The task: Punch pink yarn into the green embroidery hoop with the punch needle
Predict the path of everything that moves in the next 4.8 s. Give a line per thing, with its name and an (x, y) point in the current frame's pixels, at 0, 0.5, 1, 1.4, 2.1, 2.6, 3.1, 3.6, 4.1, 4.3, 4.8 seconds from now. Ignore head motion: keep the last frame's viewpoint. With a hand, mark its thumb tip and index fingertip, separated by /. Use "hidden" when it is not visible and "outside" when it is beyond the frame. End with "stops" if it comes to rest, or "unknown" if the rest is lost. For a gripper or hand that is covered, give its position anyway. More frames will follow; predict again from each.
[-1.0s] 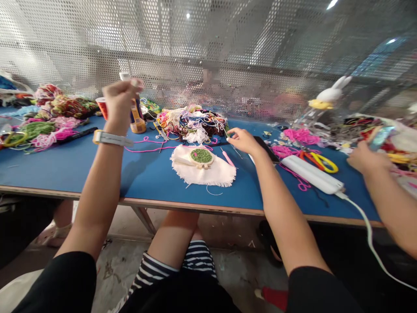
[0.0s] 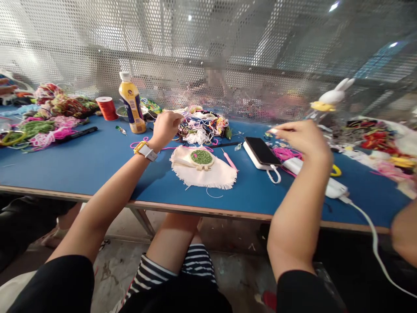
pink yarn strand: (141, 143) (152, 143) (151, 144) (153, 143) (154, 144) (153, 142) (153, 143) (153, 143) (153, 143) (154, 144) (156, 144)
thin wire needle threader: (277, 129) (222, 128) (221, 131) (223, 130) (223, 131) (225, 130) (235, 127) (260, 113) (258, 115) (252, 116) (244, 116)
left hand: (179, 120)/(184, 121) (206, 135)/(204, 138) (207, 135)/(204, 140) (205, 132)/(204, 134) (209, 137)/(208, 140) (208, 135)/(208, 135) (208, 142)/(206, 147) (210, 145)/(207, 152) (210, 148)/(210, 145) (213, 143)/(211, 141) (207, 141)/(203, 143)
right hand: (252, 120)/(252, 120) (226, 122)/(232, 124) (228, 125)/(232, 127) (230, 125)/(235, 126) (229, 129)/(233, 127) (230, 129)/(235, 126) (233, 127)/(239, 123) (241, 117)/(248, 118) (242, 119)/(247, 118) (235, 121)/(240, 121) (233, 121)/(238, 120)

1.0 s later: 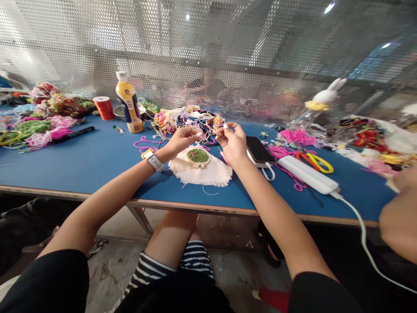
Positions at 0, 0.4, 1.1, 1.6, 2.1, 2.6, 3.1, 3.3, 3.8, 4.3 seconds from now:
thin wire needle threader: (217, 130) (218, 129) (219, 130) (220, 129) (230, 126) (254, 113) (252, 114) (247, 115) (239, 115) (252, 112)
left hand: (203, 135)/(200, 139) (201, 131)/(201, 134) (205, 136)/(204, 139) (204, 134)/(204, 134) (205, 142)/(203, 146) (206, 144)/(203, 151) (206, 147)/(206, 145) (209, 142)/(208, 140) (203, 140)/(200, 142) (199, 137)/(195, 140)
right hand: (223, 125)/(228, 126) (226, 125)/(231, 125) (225, 128)/(229, 126) (226, 128)/(230, 125) (229, 126)/(235, 123) (236, 117)/(242, 117) (237, 118)/(242, 118) (230, 121)/(235, 120) stops

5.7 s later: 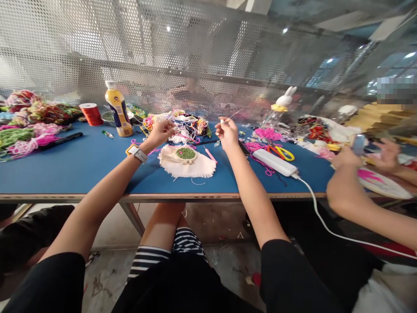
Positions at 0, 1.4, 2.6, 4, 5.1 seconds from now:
pink yarn strand: (151, 148) (182, 136) (176, 130) (153, 130) (181, 150)
thin wire needle threader: (231, 116) (220, 116) (213, 125) (230, 120) hidden
left hand: (176, 129)/(174, 130) (183, 132)/(184, 127) (166, 125)/(168, 124) (151, 92)/(149, 102) (187, 135)/(196, 131)
right hand: (220, 121)/(221, 119) (189, 132)/(204, 136) (208, 123)/(221, 127) (227, 112)/(232, 123) (242, 101)/(226, 118)

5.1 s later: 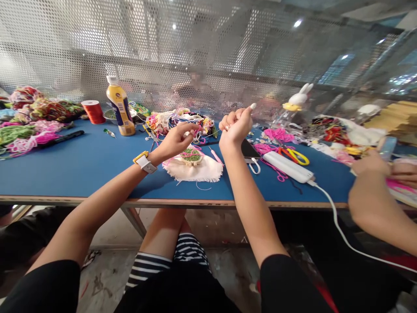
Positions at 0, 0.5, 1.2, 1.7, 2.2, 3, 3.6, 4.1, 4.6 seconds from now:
pink yarn strand: (186, 152) (193, 146) (171, 153) (166, 152) (165, 151) (164, 147) (156, 140) (147, 136) (136, 152)
thin wire needle threader: hidden hidden hidden (190, 119) (188, 121) (179, 125) (200, 128) (228, 133) hidden
left hand: (193, 135)/(203, 131) (201, 145)/(203, 141) (184, 118)/(187, 130) (182, 110)/(186, 118) (186, 114)/(185, 122) (178, 107)/(177, 117) (173, 115)/(168, 120) (104, 106)/(101, 108) unknown
right hand: (258, 98)/(237, 117) (236, 108)/(229, 127) (195, 118)/(200, 120) (189, 120)/(190, 123) (188, 125)/(190, 125) (177, 128)/(182, 132) (198, 133)/(198, 137) (232, 129)/(228, 131) (213, 121)/(207, 121)

